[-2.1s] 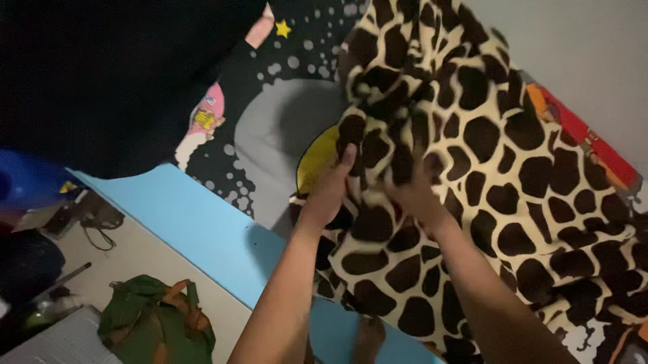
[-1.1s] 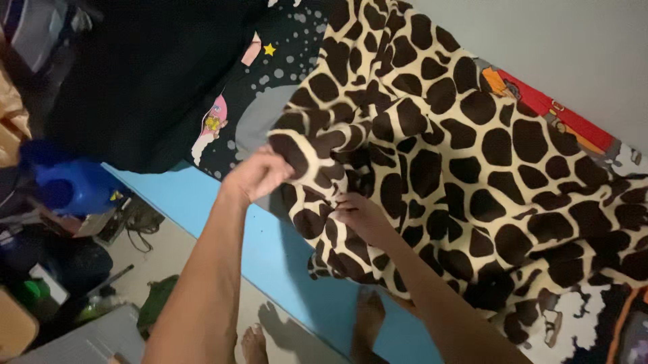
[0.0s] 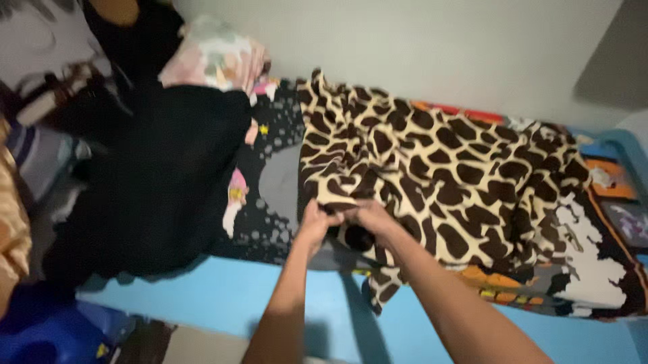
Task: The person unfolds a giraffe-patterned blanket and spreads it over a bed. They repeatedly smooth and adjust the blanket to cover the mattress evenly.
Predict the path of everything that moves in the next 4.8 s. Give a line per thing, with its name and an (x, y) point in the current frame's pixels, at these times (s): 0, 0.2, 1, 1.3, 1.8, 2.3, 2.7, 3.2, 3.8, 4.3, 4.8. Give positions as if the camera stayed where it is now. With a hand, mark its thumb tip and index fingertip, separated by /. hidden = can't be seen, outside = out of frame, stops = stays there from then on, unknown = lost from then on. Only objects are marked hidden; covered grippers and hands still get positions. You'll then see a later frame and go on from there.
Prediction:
giraffe-patterned blanket: (430, 177) (430, 181) (441, 173) (405, 168) (407, 177) (407, 186) (429, 182) (439, 184) (424, 181) (435, 167) (503, 179)
left hand: (342, 216)/(333, 197) (349, 217)/(342, 204) (253, 175)/(233, 169) (194, 196)/(188, 199) (261, 223)/(257, 217) (318, 224)/(315, 221) (435, 237)/(425, 218) (481, 236)/(478, 231) (420, 204)/(414, 195) (497, 230)/(502, 230) (567, 251)/(587, 245)
right hand: (347, 211)/(342, 208) (348, 201)/(344, 210) (385, 234)/(395, 203) (412, 226)/(413, 214) (444, 256)/(445, 258) (434, 269)/(443, 275) (498, 268)/(486, 259) (527, 282)/(512, 260) (617, 285)/(603, 274) (574, 284)/(572, 277) (626, 299)/(627, 288)

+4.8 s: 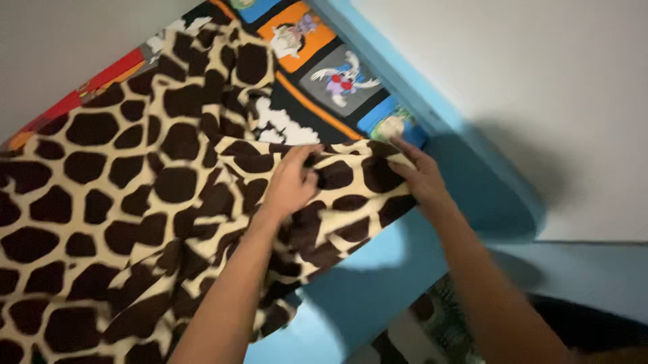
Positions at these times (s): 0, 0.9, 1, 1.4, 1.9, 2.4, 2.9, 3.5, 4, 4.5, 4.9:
giraffe-patterned blanket: (152, 212) (179, 173) (179, 170) (174, 175) (160, 192) (160, 204) (164, 206) (170, 193) (230, 181) (252, 174) (220, 181)
left hand: (308, 178)/(318, 149) (338, 158)/(336, 120) (330, 156)/(325, 124) (335, 159)/(334, 122) (243, 200)/(230, 191) (233, 176)/(219, 156) (280, 176)/(277, 152) (307, 168)/(314, 155) unknown
right hand: (391, 164)/(390, 140) (372, 182)/(385, 157) (374, 182)/(383, 163) (390, 176)/(398, 155) (353, 218)/(358, 220) (392, 171)/(405, 155) (400, 166)/(402, 154) (356, 188)/(361, 178) (355, 182)/(354, 179) (406, 168)/(411, 170) (377, 188)/(392, 165)

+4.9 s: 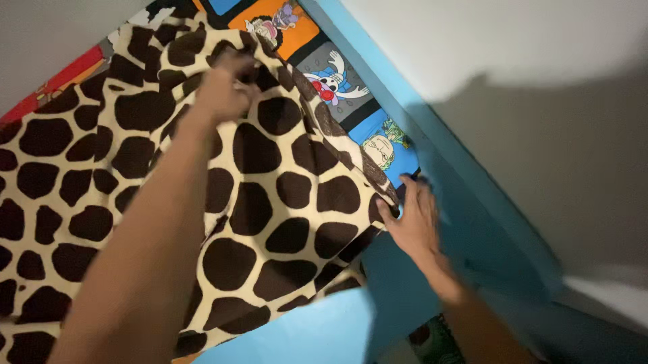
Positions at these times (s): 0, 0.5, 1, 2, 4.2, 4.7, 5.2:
giraffe-patterned blanket: (192, 202) (159, 219) (112, 254) (131, 270) (191, 165) (171, 98) (194, 99)
left hand: (259, 91)/(251, 58) (292, 169)/(294, 152) (209, 231)/(191, 202) (91, 242)/(94, 224) outside (151, 16)/outside outside
right hand: (379, 205)/(399, 178) (361, 207)/(353, 173) (305, 203)/(292, 174) (253, 119)/(257, 107) outside outside outside

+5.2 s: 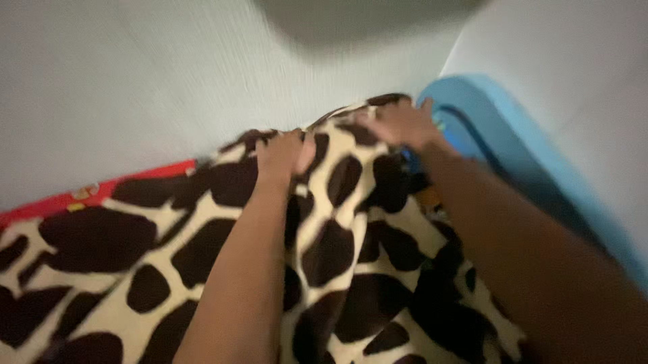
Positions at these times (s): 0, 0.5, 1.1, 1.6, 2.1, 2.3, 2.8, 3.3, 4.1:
giraffe-patterned blanket: (294, 253) (276, 292) (232, 329) (207, 341) outside outside outside outside outside
left hand: (309, 130)/(294, 129) (325, 194)/(311, 165) (285, 354)/(279, 327) outside/(263, 339) outside outside outside outside outside
right hand: (357, 117)/(375, 116) (422, 218)/(429, 202) (423, 344)/(416, 305) outside outside outside (435, 313)/(436, 280) outside outside

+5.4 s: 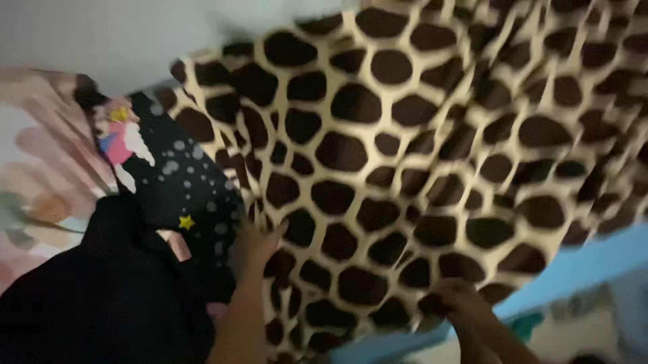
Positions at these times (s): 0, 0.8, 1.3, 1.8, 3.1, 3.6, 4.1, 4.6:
giraffe-patterned blanket: (405, 152) (371, 173) (362, 184) (345, 185) (356, 184) (388, 155) (463, 138) (478, 120)
left hand: (285, 218)/(237, 209) (62, 213)/(62, 192) (172, 251)/(148, 236) (185, 261)/(151, 260) (252, 318)/(239, 276) (222, 283)/(210, 255) (437, 281)/(437, 247) (431, 247)/(424, 235)
right hand: (429, 268)/(432, 267) (358, 316)/(363, 321) (392, 286)/(438, 265) (409, 306)/(399, 294) (509, 267)/(525, 249) (562, 191)/(594, 165) (646, 206)/outside outside

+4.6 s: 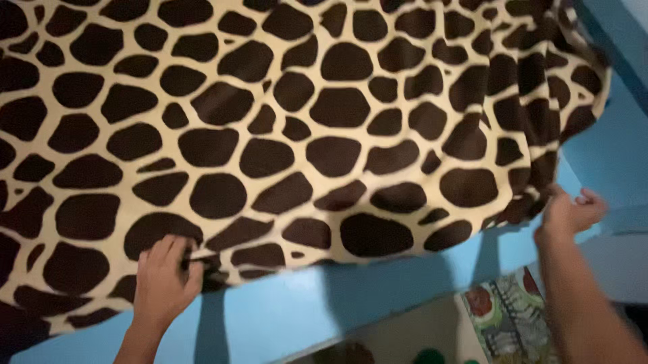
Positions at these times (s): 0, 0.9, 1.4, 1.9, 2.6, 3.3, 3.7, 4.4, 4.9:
giraffe-patterned blanket: (273, 136) (280, 120) (332, 103) (323, 97) (303, 106) (286, 124) (292, 122) (291, 118) (297, 120)
left hand: (199, 259)/(192, 244) (335, 165)/(334, 141) (428, 175)/(416, 142) (411, 178)/(417, 170) (365, 157)/(358, 142) (357, 163)/(350, 144) (352, 166)/(344, 142) (351, 171)/(343, 147) (349, 172)/(341, 152)
right hand: (549, 192)/(584, 193) (453, 151)/(461, 130) (520, 190)/(526, 174) (481, 203)/(498, 183) (450, 154)/(467, 127) (462, 219)/(470, 218) (457, 234)/(474, 239) (454, 218)/(447, 225) (471, 213)/(461, 219)

